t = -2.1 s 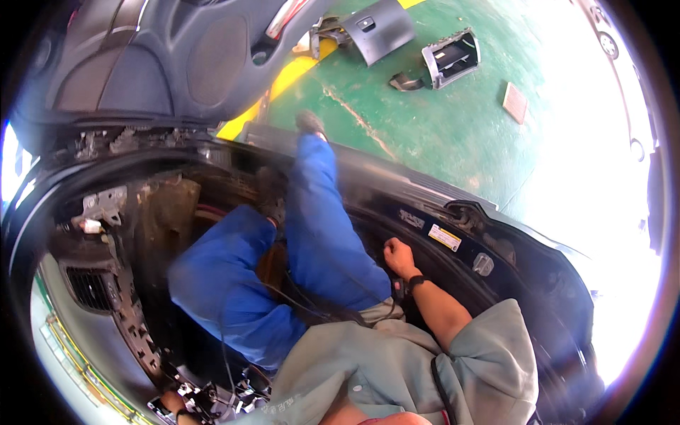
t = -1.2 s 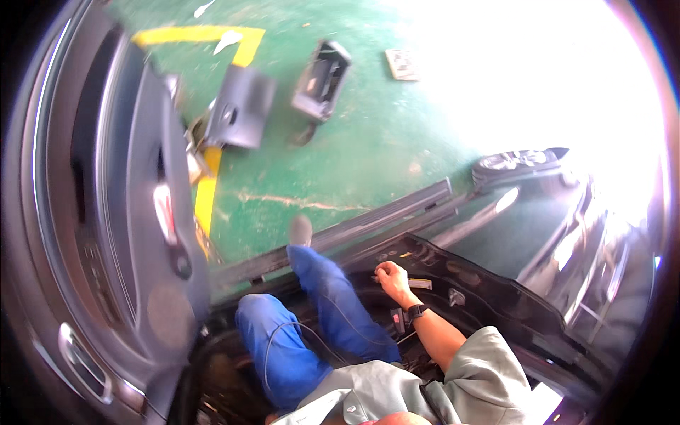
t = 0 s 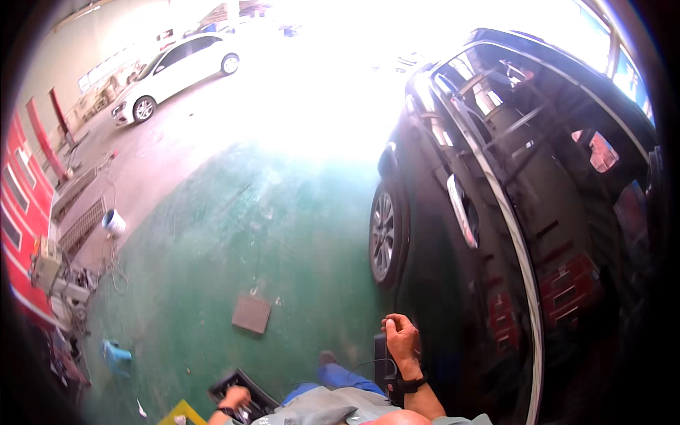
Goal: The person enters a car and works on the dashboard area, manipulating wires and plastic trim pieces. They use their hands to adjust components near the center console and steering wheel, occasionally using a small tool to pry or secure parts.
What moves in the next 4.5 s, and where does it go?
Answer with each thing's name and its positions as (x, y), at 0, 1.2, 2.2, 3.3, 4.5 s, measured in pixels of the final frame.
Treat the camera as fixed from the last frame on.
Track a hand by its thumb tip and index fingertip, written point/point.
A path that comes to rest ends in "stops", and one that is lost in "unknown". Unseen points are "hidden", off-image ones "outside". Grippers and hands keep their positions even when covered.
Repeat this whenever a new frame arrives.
left hand: (244, 397)/(244, 400) (256, 198)/(254, 202) (328, 116)/(326, 118) (418, 100)/(416, 102) (502, 134)/(501, 134)
right hand: (385, 322)/(383, 320) (355, 108)/(354, 108) (410, 93)/(409, 94) (466, 100)/(466, 103) (530, 143)/(531, 143)

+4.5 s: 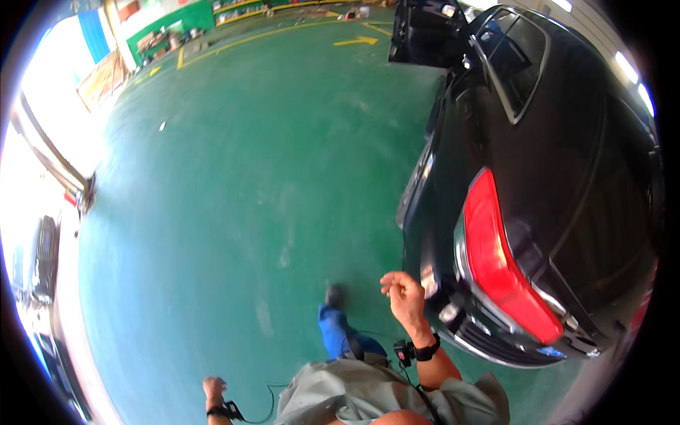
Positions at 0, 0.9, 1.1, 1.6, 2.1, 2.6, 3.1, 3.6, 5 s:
left hand: (225, 380)/(226, 379) (254, 157)/(255, 157) (276, 139)/(276, 140) (310, 122)/(309, 125) (354, 72)/(354, 73) (415, 41)/(416, 42) (456, 32)/(457, 33) (482, 32)/(484, 35) (489, 37)/(489, 38)
right hand: (396, 282)/(386, 279) (434, 127)/(430, 124) (435, 122)/(432, 121) (434, 70)/(431, 66) (445, 60)/(444, 58) (457, 46)/(456, 44) (485, 64)/(485, 64) (495, 86)/(497, 91) (501, 87)/(500, 92)

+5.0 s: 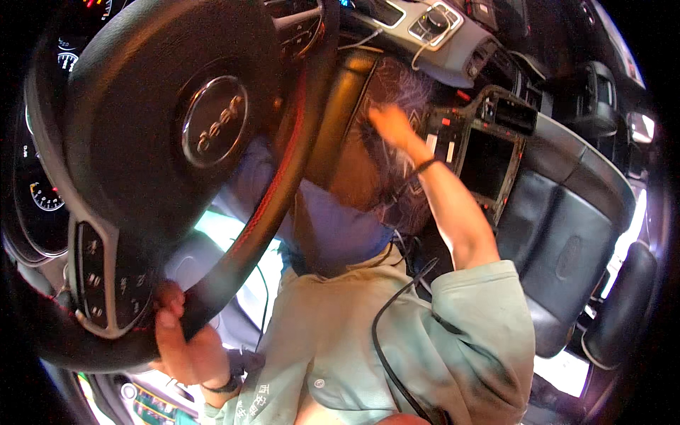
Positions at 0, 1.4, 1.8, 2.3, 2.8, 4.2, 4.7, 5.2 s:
left hand: (159, 316)/(161, 307) (188, 327)/(188, 324) (174, 347)/(157, 333) (153, 347)/(145, 337) (131, 339)/(129, 337) unknown

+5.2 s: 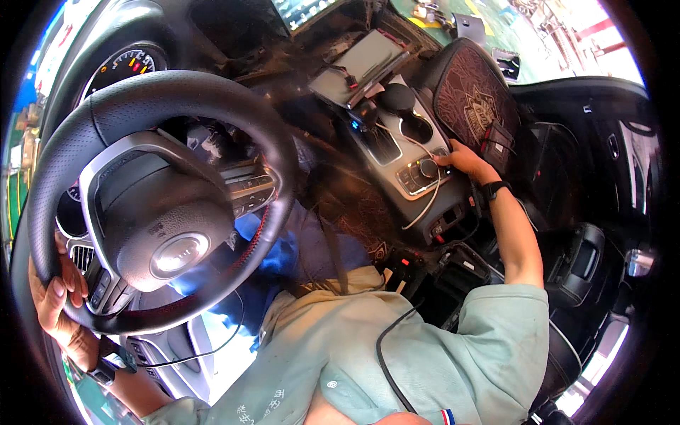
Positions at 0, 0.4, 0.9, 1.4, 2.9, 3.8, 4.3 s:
left hand: (56, 280)/(58, 240) (59, 292)/(59, 251) (63, 299)/(59, 260) (58, 307)/(43, 269) (67, 318)/(59, 288) (76, 333)/(66, 302) (79, 338)/(66, 306)
right hand: (434, 158)/(441, 143) (401, 78)/(401, 85) (346, 118)/(348, 99) (355, 119)/(353, 104) (346, 116)/(352, 106) (354, 118)/(354, 103) (347, 115)/(346, 98)

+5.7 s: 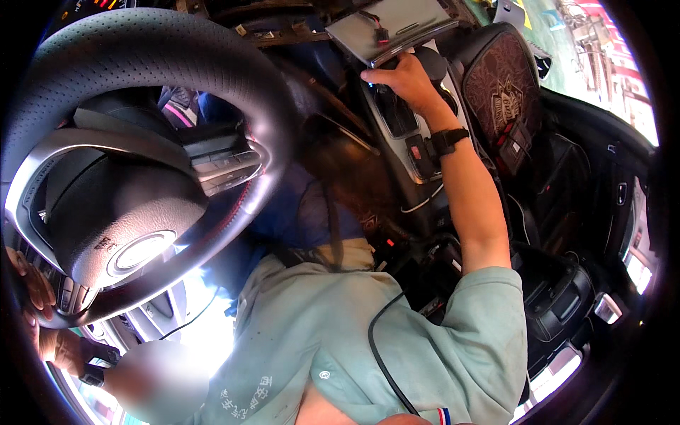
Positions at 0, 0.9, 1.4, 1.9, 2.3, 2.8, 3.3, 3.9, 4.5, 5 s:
left hand: (56, 326)/(38, 288) (70, 341)/(48, 305) (74, 343)/(52, 308) (72, 325)/(51, 289) (56, 318)/(38, 278) (33, 311)/(21, 269) unknown
right hand: (365, 74)/(373, 54) (370, 71)/(376, 55) (376, 73)/(381, 61) (413, 59)/(404, 55) (367, 73)/(374, 51) (363, 70)/(369, 54) (359, 70)/(363, 53) (362, 74)/(368, 52) (374, 71)/(377, 52) (373, 74)/(379, 50)

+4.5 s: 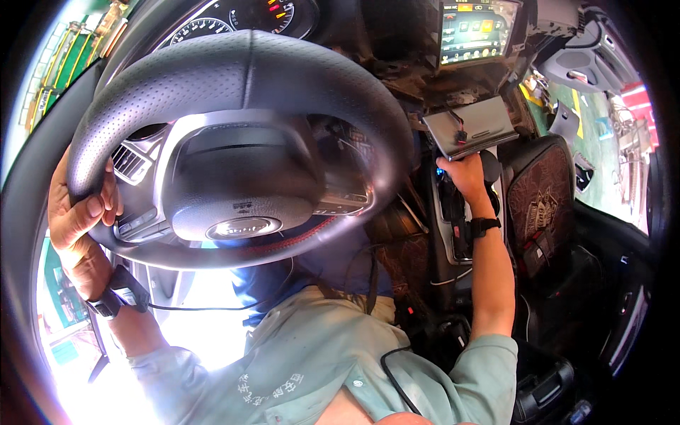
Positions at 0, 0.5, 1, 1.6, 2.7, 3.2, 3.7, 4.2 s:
left hand: (97, 205)/(106, 156) (93, 211)/(103, 147) (90, 213)/(93, 161) (80, 228)/(74, 183) (84, 248)/(72, 218) (87, 229)/(79, 204) (91, 218)/(84, 195) (89, 215)/(84, 193)
right hand: (441, 158)/(446, 143) (439, 161)/(448, 141) (439, 162)/(449, 146) (441, 161)/(448, 147) (442, 160)/(448, 152) (486, 179)/(497, 171) (495, 244)/(509, 242) (512, 260)/(508, 265)

